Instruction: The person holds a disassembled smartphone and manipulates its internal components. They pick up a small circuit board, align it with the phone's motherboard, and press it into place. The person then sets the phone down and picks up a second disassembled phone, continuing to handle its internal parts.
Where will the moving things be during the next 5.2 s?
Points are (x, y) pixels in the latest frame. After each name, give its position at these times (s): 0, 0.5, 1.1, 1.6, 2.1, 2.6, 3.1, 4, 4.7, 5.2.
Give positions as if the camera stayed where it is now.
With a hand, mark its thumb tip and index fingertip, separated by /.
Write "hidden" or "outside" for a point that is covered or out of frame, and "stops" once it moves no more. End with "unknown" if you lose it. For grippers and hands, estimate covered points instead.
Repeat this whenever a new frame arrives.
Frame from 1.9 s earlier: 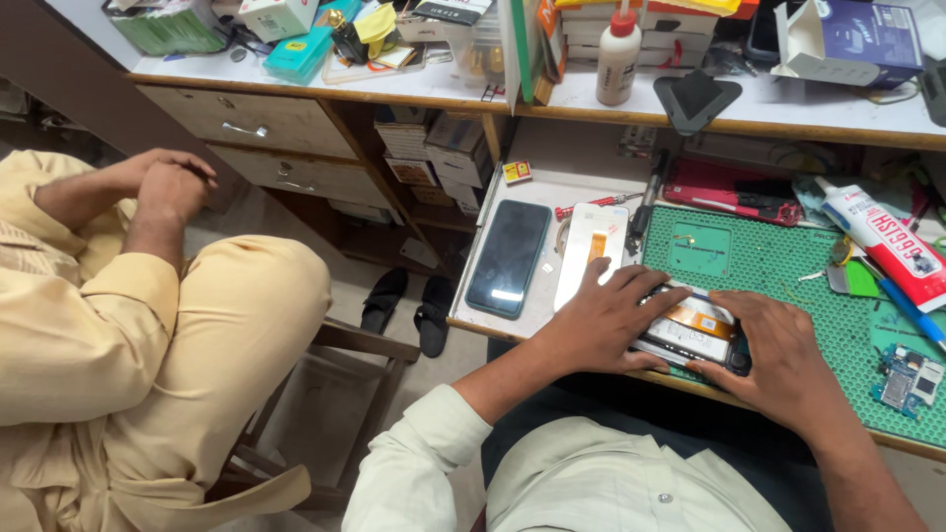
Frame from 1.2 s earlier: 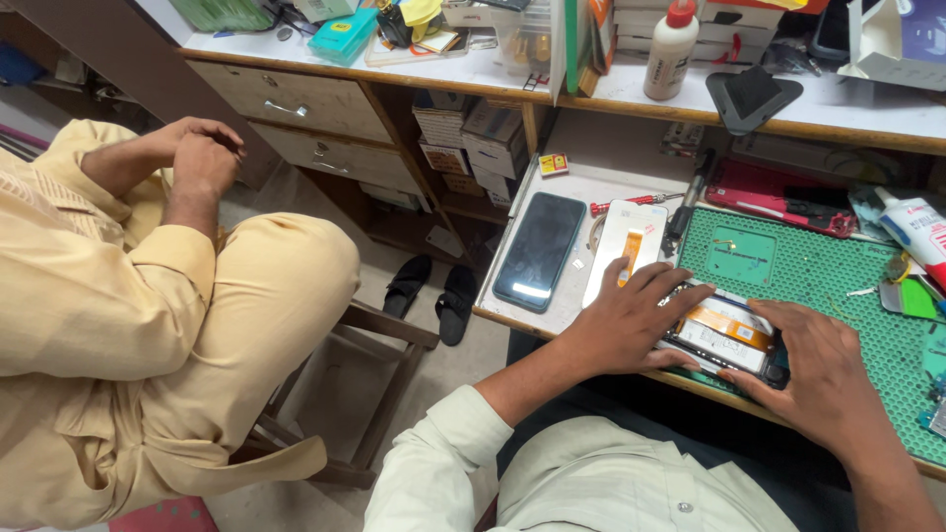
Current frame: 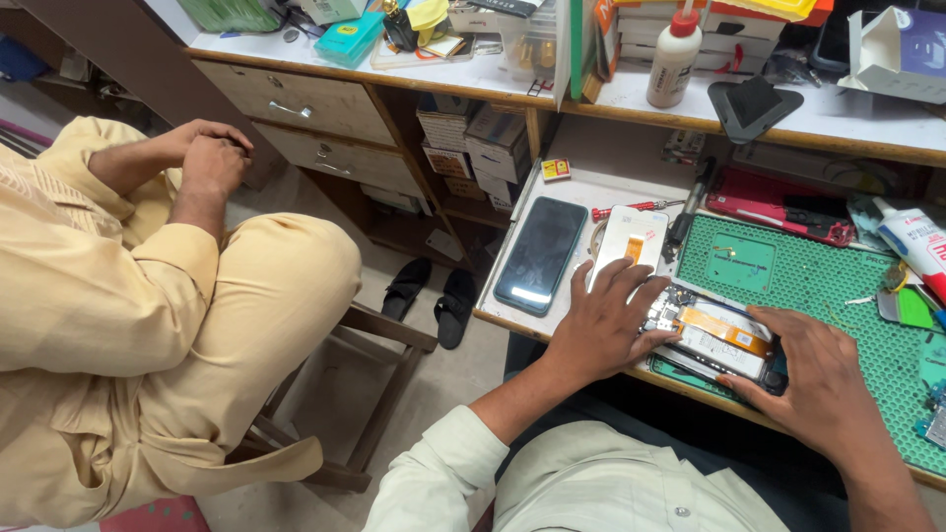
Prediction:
open black phone chassis with battery and orange ribbon cable: (712, 334) (711, 331) (709, 330) (704, 333) (702, 335) (700, 336) (699, 335) (737, 342) (737, 314) (737, 314)
left hand: (674, 339)/(660, 277) (671, 335)/(658, 277) (669, 332)/(655, 277) (665, 335)/(650, 280) (662, 337)/(649, 282) (660, 335)/(644, 282) (658, 329)/(643, 279) (655, 322)/(642, 283) (737, 334)/(729, 305) (759, 352)/(735, 298)
right hand: (727, 382)/(758, 311) (725, 379)/(758, 309) (722, 378)/(756, 308) (720, 377)/(751, 309) (718, 380)/(750, 311) (718, 384)/(750, 314) (720, 383)/(748, 314) (740, 388)/(801, 350) (725, 383)/(806, 344) (772, 396)/(790, 369)

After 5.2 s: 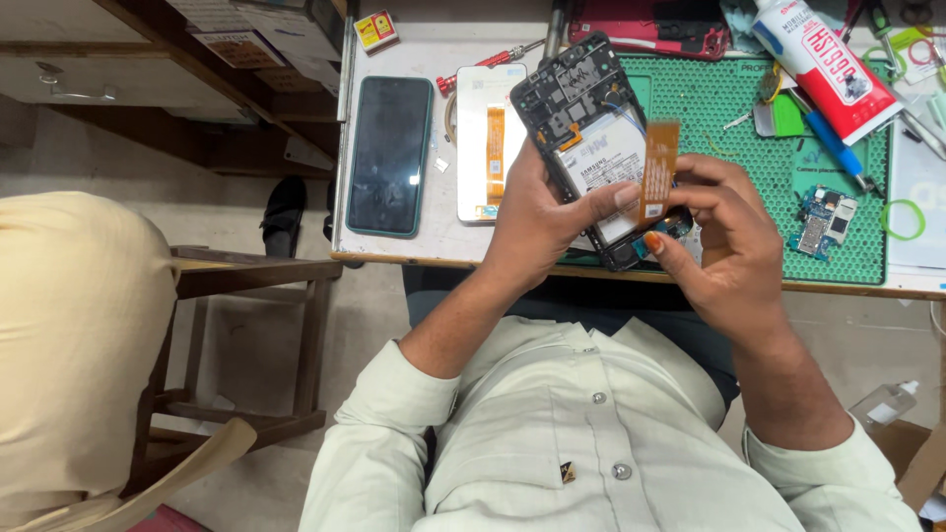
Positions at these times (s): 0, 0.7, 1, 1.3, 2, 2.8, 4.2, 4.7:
open black phone chassis with battery and orange ribbon cable: (600, 152) (587, 166) (573, 166) (572, 166) (577, 170) (582, 174) (600, 183) (611, 199)
small blue circuit board with metal shields: (823, 222) (823, 222) (823, 222) (818, 226) (794, 181) (780, 166) (730, 112) (596, 97)
left hand: (627, 192)/(596, 132) (608, 206)/(575, 147) (605, 209)/(571, 144) (602, 211)/(565, 144) (611, 213)/(575, 145) (609, 214)/(577, 149) (617, 227)/(593, 157) (623, 227)/(604, 156)
right hand: (645, 237)/(660, 202) (793, 207)/(806, 173) (829, 228)/(855, 185) (803, 262)/(851, 198) (833, 184)/(844, 183) (798, 193)/(813, 184) (776, 138)/(819, 82) (624, 104)/(610, 64)

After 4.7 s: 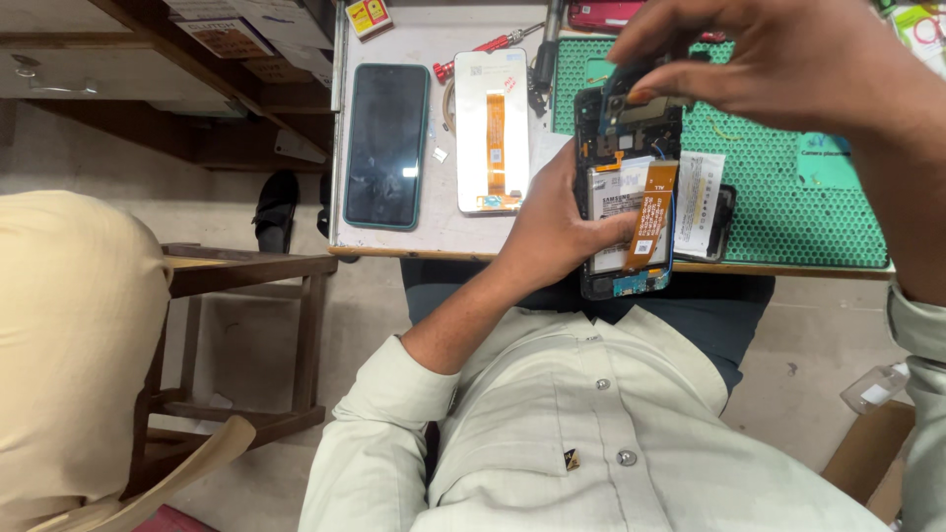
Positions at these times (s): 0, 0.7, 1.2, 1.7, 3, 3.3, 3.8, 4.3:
open black phone chassis with battery and orange ribbon cable: (628, 192) (625, 183) (613, 174) (613, 181) (623, 219) (618, 214) (616, 218) (628, 230)
small blue circuit board with metal shields: (636, 98) (616, 111) (606, 106) (608, 112) (633, 154) (625, 144) (622, 150) (633, 166)
left hand: (641, 221)/(620, 148) (643, 215)/(619, 146) (631, 209)/(607, 141) (627, 198)/(611, 145) (575, 169)/(613, 186) (563, 169)/(605, 180) (568, 164)/(609, 146) (588, 169)/(620, 150)
right hand: (646, 96)/(632, 56) (633, 100)/(622, 64) (663, 161)/(685, 154) (690, 152)/(708, 89) (695, 156)/(692, 124) (710, 151)/(710, 112) (695, 178)/(692, 117) (674, 161)/(679, 161)

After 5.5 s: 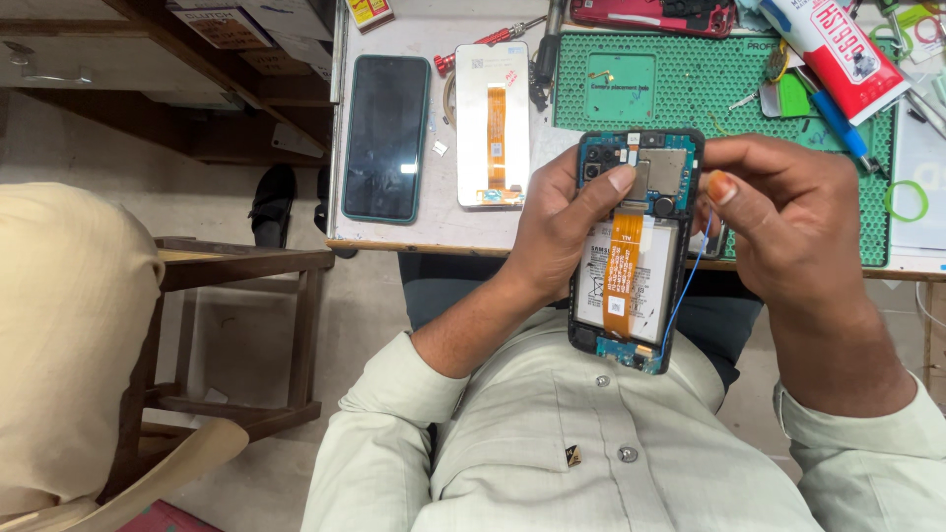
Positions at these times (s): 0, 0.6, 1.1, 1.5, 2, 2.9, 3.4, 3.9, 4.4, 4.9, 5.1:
open black phone chassis with battery and orange ribbon cable: (633, 247) (640, 250) (649, 243) (644, 251) (644, 271) (643, 285) (654, 269) (650, 265) (647, 260) (650, 257) (666, 251)
small blue circuit board with metal shields: (641, 171) (650, 181) (656, 209) (650, 182) (659, 191) (672, 203) (664, 211) (659, 206) (656, 202) (658, 200) (673, 182)
left hand: (623, 172)/(641, 165) (631, 184)/(646, 173) (651, 214)/(633, 201) (634, 191)/(638, 175) (631, 184)/(652, 181) (642, 196)/(678, 189) (652, 221)/(648, 197) (657, 220)/(645, 197) (657, 216)/(635, 207) (663, 217)/(645, 194) (628, 206)/(651, 184)
right hand: (713, 179)/(693, 167) (711, 183)/(698, 175) (698, 197)/(707, 184) (726, 187)/(705, 151) (729, 207)/(720, 137) (746, 224)/(736, 161) (738, 210)/(730, 166) (730, 200)/(719, 159) (724, 195)/(711, 157) (708, 184)/(710, 163) (729, 163)/(723, 143)

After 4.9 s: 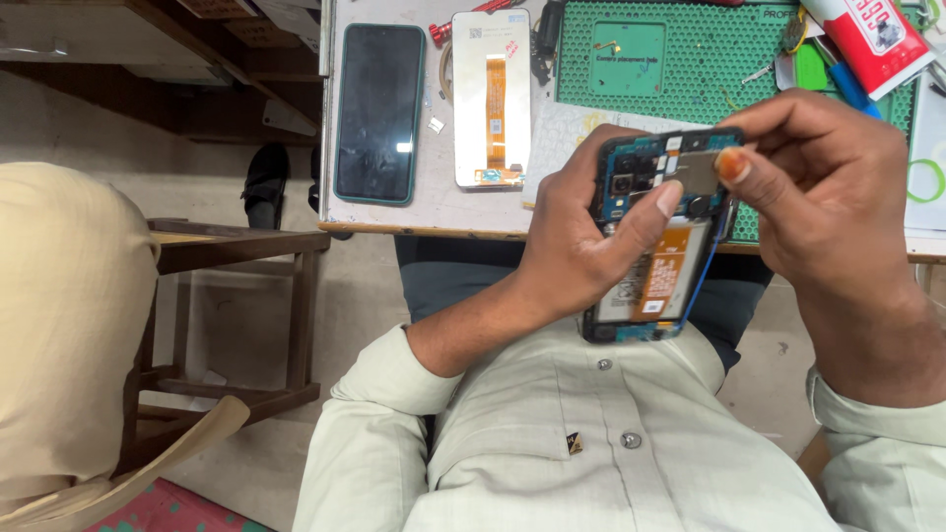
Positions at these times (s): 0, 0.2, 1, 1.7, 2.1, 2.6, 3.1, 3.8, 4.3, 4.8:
open black phone chassis with battery and orange ribbon cable: (659, 236) (676, 230) (688, 210) (681, 198) (679, 203) (678, 205) (673, 207) (669, 211) (661, 217) (656, 222)
small blue circuit board with metal shields: (670, 176) (686, 157) (699, 142) (695, 132) (692, 136) (693, 142) (689, 142) (680, 154) (670, 162) (665, 166)
left hand: (675, 194)/(655, 170) (638, 182)/(662, 159) (677, 338)/(654, 170) (674, 263)/(648, 197) (672, 272)/(645, 201) (675, 271)/(643, 203) (674, 274)/(640, 202) (656, 222)/(638, 195) (655, 208)/(644, 169) (654, 210)/(642, 171)
right hand: (724, 158)/(726, 136) (747, 135)/(740, 114) (764, 126)/(760, 113) (722, 164)/(751, 102) (699, 166)/(739, 99) (700, 175)/(742, 102) (695, 172)/(741, 104) (687, 184)/(731, 107) (676, 196)/(714, 107) (669, 199)/(706, 121)

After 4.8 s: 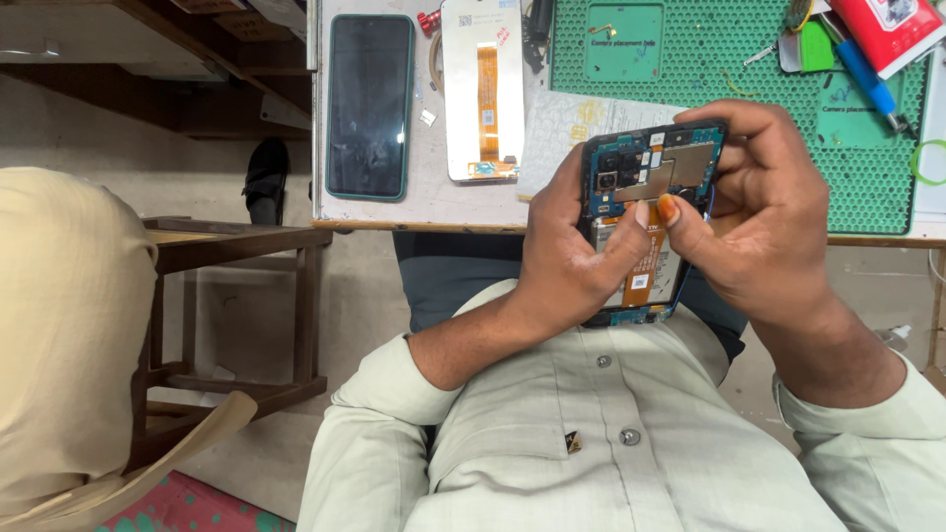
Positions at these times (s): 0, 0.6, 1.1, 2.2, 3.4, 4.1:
open black phone chassis with battery and orange ribbon cable: (646, 223) (642, 219) (639, 217) (653, 211) (653, 215) (665, 211)
right hand: (658, 201)/(694, 124) (661, 198)/(694, 120) (659, 193)/(688, 110) (662, 190)/(697, 99) (661, 198)/(695, 108) (650, 195)/(700, 112)

